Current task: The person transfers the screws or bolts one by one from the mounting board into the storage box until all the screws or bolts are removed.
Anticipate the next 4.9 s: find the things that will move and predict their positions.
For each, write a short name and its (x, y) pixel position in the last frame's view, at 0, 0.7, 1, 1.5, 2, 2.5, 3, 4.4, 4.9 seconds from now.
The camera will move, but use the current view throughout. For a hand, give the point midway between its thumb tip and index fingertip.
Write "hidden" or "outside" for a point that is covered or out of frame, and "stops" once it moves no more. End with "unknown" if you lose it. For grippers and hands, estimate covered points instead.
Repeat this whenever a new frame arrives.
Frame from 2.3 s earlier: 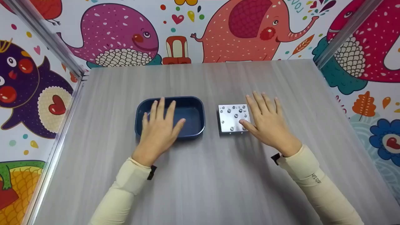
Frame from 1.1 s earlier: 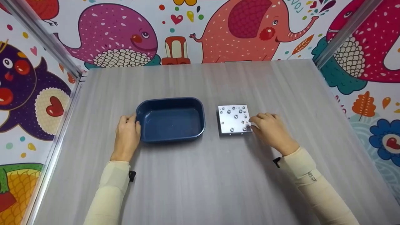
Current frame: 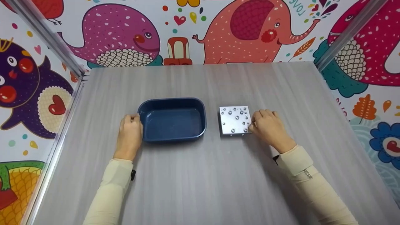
small silver screw: (249, 126) (223, 120) (206, 122) (192, 113) stops
right hand: (254, 125) (226, 118) (210, 120) (203, 123) (207, 120) (229, 112) (246, 114) (245, 123) (240, 120)

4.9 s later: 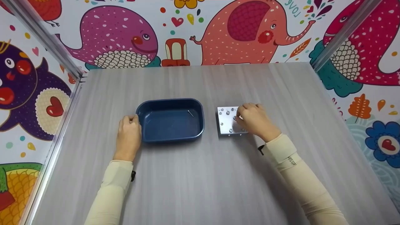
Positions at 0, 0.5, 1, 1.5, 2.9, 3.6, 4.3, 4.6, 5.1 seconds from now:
small silver screw: (236, 119) (209, 118) (198, 119) (149, 136) stops
small silver screw: (221, 124) hidden hidden hidden (222, 123) (223, 120) (207, 119) (201, 119) (152, 128)
right hand: (237, 120) (210, 118) (201, 120) (208, 117) (225, 126) (226, 119) (208, 118) (204, 119) (215, 113)

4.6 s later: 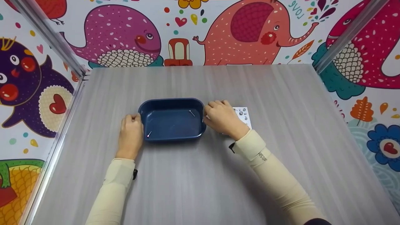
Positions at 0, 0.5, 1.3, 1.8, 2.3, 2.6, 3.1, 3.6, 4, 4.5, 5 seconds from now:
small silver screw: (204, 118) (149, 128) stops
thick silver bolt: hidden hidden (237, 118) (237, 118) (237, 118) (237, 117) (238, 113) (218, 114) (207, 115) (215, 109) (214, 110)
right hand: (206, 118) (217, 113) (245, 112) (241, 117) (238, 121) (237, 121) (239, 116) (218, 117) (208, 117) (219, 113) (217, 106)

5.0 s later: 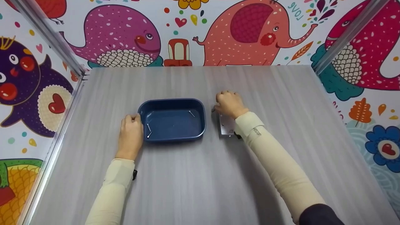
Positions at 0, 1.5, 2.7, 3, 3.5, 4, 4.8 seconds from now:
thick silver bolt: (214, 110) hidden (220, 102) (217, 97) (200, 110) (198, 122) (189, 134)
right hand: (217, 107) (213, 107) (222, 105) (218, 100) (202, 113) (201, 120) (236, 107)

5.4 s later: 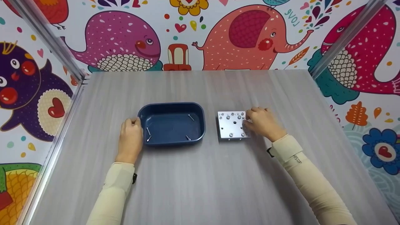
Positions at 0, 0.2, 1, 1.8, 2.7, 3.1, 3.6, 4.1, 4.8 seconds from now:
small silver screw: (244, 122) (244, 122) (245, 117) (205, 119) (185, 132) stops
small silver screw: (243, 118) (243, 118) (243, 118) (243, 118) (243, 118) (242, 117) (242, 116) (242, 113) (214, 116)
right hand: (246, 124) (245, 125) (246, 117) (206, 119) (230, 109) (241, 110) (241, 116) (242, 114) (214, 116)

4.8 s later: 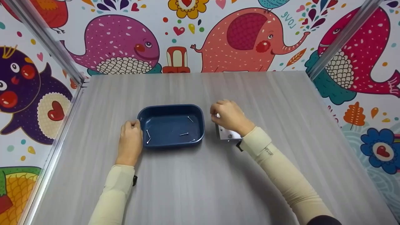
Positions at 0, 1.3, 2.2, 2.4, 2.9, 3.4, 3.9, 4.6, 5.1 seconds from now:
small silver screw: (212, 117) (161, 120) stops
small silver screw: hidden hidden (231, 114) (232, 112) (221, 111) (199, 116) (177, 117) stops
right hand: (213, 117) (228, 111) (231, 116) (231, 115) (222, 116) (200, 122) (205, 119) (222, 115) (219, 121)

